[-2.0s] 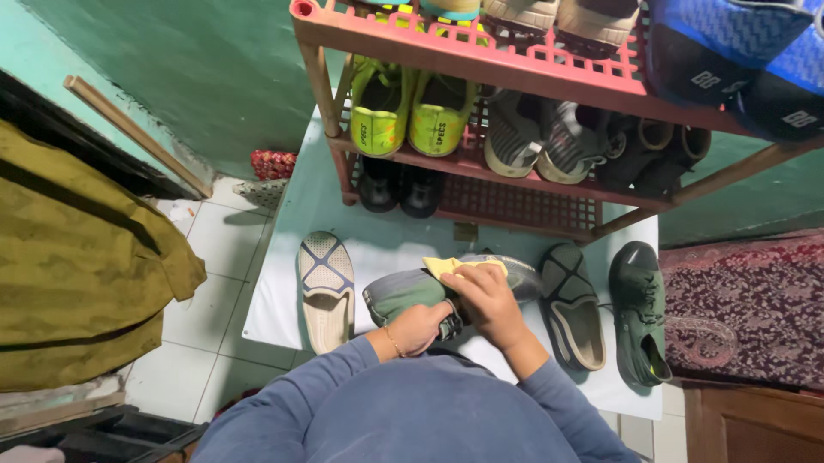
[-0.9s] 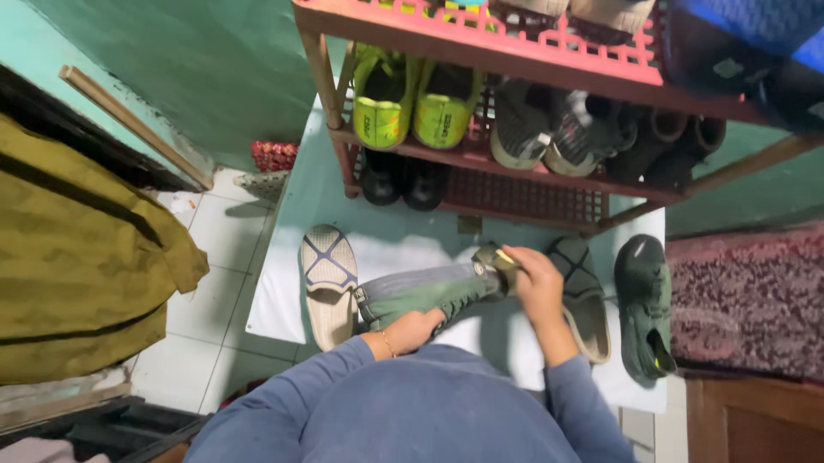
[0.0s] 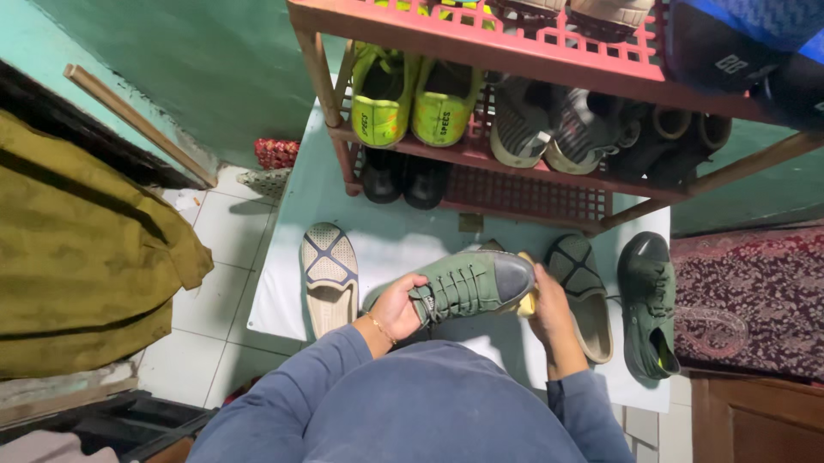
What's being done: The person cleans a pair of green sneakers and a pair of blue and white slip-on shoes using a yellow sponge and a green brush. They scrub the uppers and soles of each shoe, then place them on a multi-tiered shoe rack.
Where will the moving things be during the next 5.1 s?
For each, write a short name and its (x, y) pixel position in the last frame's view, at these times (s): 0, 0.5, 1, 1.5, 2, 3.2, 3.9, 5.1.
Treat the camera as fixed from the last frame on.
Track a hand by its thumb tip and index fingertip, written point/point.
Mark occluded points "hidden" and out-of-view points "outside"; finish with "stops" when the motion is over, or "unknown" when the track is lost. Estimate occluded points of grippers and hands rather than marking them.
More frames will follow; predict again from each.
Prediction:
green lace-up sneaker: (461, 287) (432, 288) (426, 297) (427, 296) (424, 297) (439, 246) (460, 251) (431, 274)
yellow sponge cloth: (527, 296) (486, 245) (481, 266) (490, 303) (482, 276) (419, 338) (456, 296) (492, 258)
left hand: (422, 280)/(443, 276) (437, 297)/(437, 298) (429, 296)/(432, 300) (429, 293)/(435, 296) (430, 297)/(432, 300) (412, 232)/(435, 230) (429, 241)/(461, 245) (445, 271)/(440, 293)
right hand: (542, 271)/(522, 268) (493, 274)/(494, 249) (485, 284)/(481, 268) (501, 308)/(497, 294) (486, 280)/(484, 271) (461, 345)/(440, 324) (467, 321)/(449, 297) (513, 253)/(511, 252)

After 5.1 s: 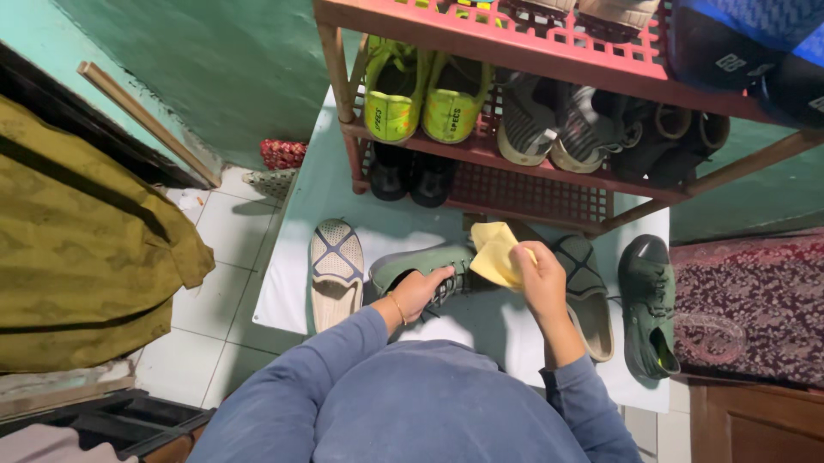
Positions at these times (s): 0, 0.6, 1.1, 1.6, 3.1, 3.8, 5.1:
green lace-up sneaker: (435, 271) (440, 264) (446, 281) (447, 283) (452, 255) (445, 270) (443, 273)
yellow sponge cloth: (497, 255) (475, 278) (483, 284) (493, 290) hidden (559, 321) (559, 321)
left hand: (450, 269)/(444, 291) (433, 270)/(435, 279) (419, 255)/(426, 250) (429, 253)/(451, 257) (444, 251)/(456, 239) (424, 254)/(449, 248) (438, 277)/(437, 275)
right hand: (518, 250)/(516, 249) (431, 299)/(447, 270) (461, 276)/(463, 268) (475, 271)/(472, 256) (462, 327)/(454, 322) (496, 297)/(502, 267) (500, 303)/(500, 302)

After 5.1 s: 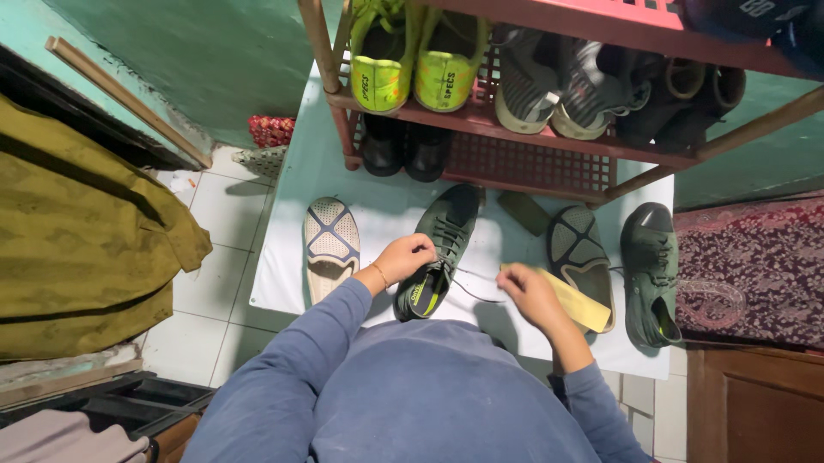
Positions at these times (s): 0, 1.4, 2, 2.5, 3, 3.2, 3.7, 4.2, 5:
green lace-up sneaker: (440, 252) (439, 249) (437, 251) (436, 252) (438, 252) (438, 252) (438, 253) (468, 237) (476, 175)
left hand: (435, 256)/(434, 254) (405, 236)/(406, 241) (447, 254)/(451, 245) (441, 256)/(438, 251) (435, 249)/(439, 248) (416, 237)/(417, 237) (421, 289)/(403, 257) (443, 270)/(431, 233) (435, 253)/(439, 230)
right hand: (499, 281)/(499, 280) (479, 280)/(473, 280) (451, 247)/(444, 252) (456, 260)/(450, 252) (450, 264)/(443, 252) (458, 282)/(448, 270) (440, 299)/(452, 271) (467, 294)/(490, 259) (490, 176)/(490, 163)

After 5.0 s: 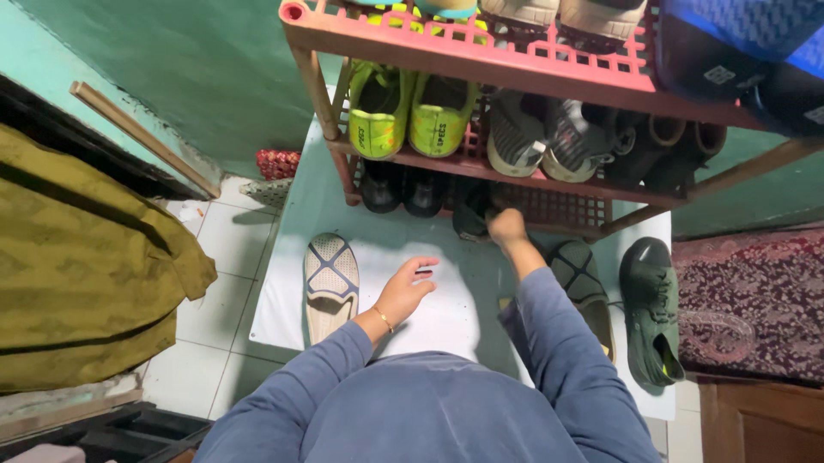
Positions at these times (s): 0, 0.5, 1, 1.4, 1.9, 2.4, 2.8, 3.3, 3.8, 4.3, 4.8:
green lace-up sneaker: (650, 313) (650, 313) (648, 295) (679, 321) (468, 288) (403, 282) (402, 285) (412, 286) (416, 282) (412, 284) (419, 282)
yellow sponge cloth: (505, 305) (505, 305) (505, 305) (505, 305) (505, 305) (556, 338) (508, 305) (516, 302) (521, 327) (489, 351) (489, 351)
green scrub brush: (518, 247) (518, 247) (518, 247) (518, 247) (518, 247) (518, 247) (518, 247) (518, 247) (518, 247) (507, 249) (495, 265)
left hand: (432, 287)/(436, 263) (432, 281)/(438, 263) (451, 285)/(456, 270) (446, 289)/(452, 274) (436, 280)/(437, 282) (398, 289)/(385, 253) (393, 291)/(367, 252) (408, 283)/(396, 241) (412, 314)/(411, 311) (406, 293)/(411, 293) (415, 288)/(422, 277)
right hand: (487, 211)/(488, 197) (490, 203)/(487, 209) (631, 334)/(657, 333) (684, 331)/(696, 335) (507, 321)/(503, 310) (513, 316)/(518, 289) (520, 306)/(518, 300) (529, 293)/(546, 284) (538, 322)/(552, 306) (505, 266)/(523, 241) (493, 271)/(504, 248)

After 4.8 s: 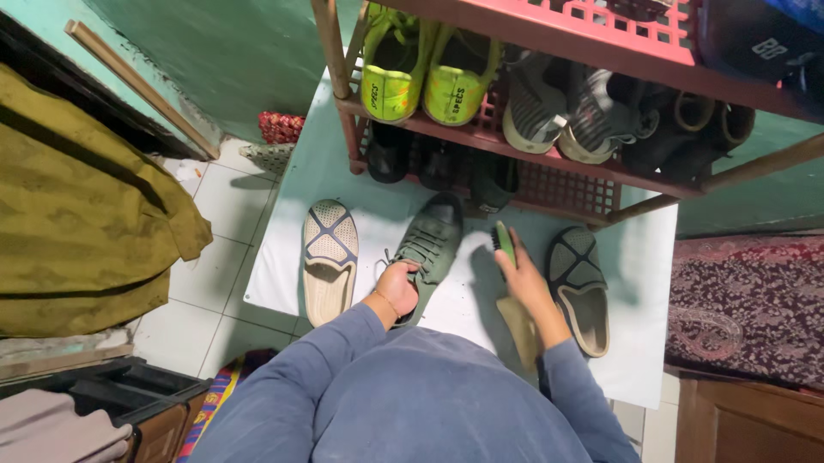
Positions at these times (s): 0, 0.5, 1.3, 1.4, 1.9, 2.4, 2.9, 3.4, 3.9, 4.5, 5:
green lace-up sneaker: (425, 257) (438, 258) (436, 268) (429, 268) (428, 287) (431, 287) (435, 289) (434, 292) (435, 279) (433, 276) (433, 270)
green scrub brush: (503, 244) (462, 270) (495, 248) (537, 252) (459, 261) (485, 250) (433, 253) (433, 277) (482, 243) (434, 278) (511, 242)
left hand: (419, 264)/(426, 253) (423, 259)/(437, 255) (438, 292)/(438, 295) (437, 293)/(436, 295) (441, 321)/(441, 323) (439, 326)/(444, 322) (462, 331)/(467, 332) (447, 330)/(444, 331) (445, 295)/(443, 295) (447, 318)/(455, 305) (442, 304)/(447, 300)
right hand: (500, 252)/(512, 229) (488, 290)/(473, 269) (501, 279)/(498, 244) (519, 265)/(527, 235) (482, 297)/(460, 267) (488, 286)/(481, 256) (427, 274)/(420, 251) (458, 296)/(441, 275) (482, 263)/(483, 238) (455, 307)/(429, 281) (504, 251)/(509, 222)

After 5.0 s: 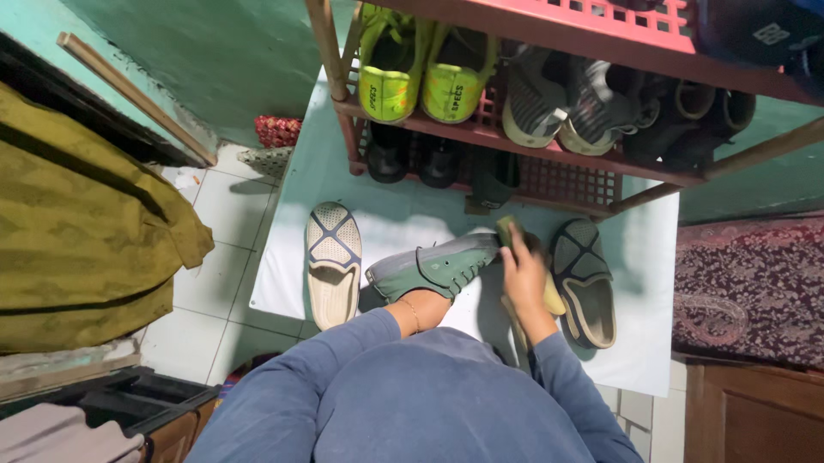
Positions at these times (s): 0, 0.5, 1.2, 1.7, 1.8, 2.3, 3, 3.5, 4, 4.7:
green lace-up sneaker: (434, 270) (440, 268) (444, 270) (441, 272) (437, 271) (431, 266) (435, 268) (427, 255) (412, 257) (430, 264)
green scrub brush: (510, 239) (449, 249) (450, 283) (509, 240) (493, 245) (473, 246) (473, 221) (441, 308) (481, 264) (517, 239)
left hand: (444, 303)/(449, 299) (447, 294)/(447, 293) (431, 271)/(448, 271) (419, 247)/(443, 253) (413, 245)/(437, 248) (428, 266)/(441, 269) (440, 267)/(446, 264) (420, 235)/(441, 237) (428, 284)/(427, 285) (432, 275)/(432, 270)
right hand: (503, 248)/(507, 219) (465, 270)/(459, 248) (473, 305)/(454, 276) (501, 258)/(507, 225) (490, 265)/(498, 235) (470, 272)/(475, 241) (469, 250)/(462, 221) (461, 332)/(443, 307) (489, 295)/(478, 263) (524, 252)/(522, 228)

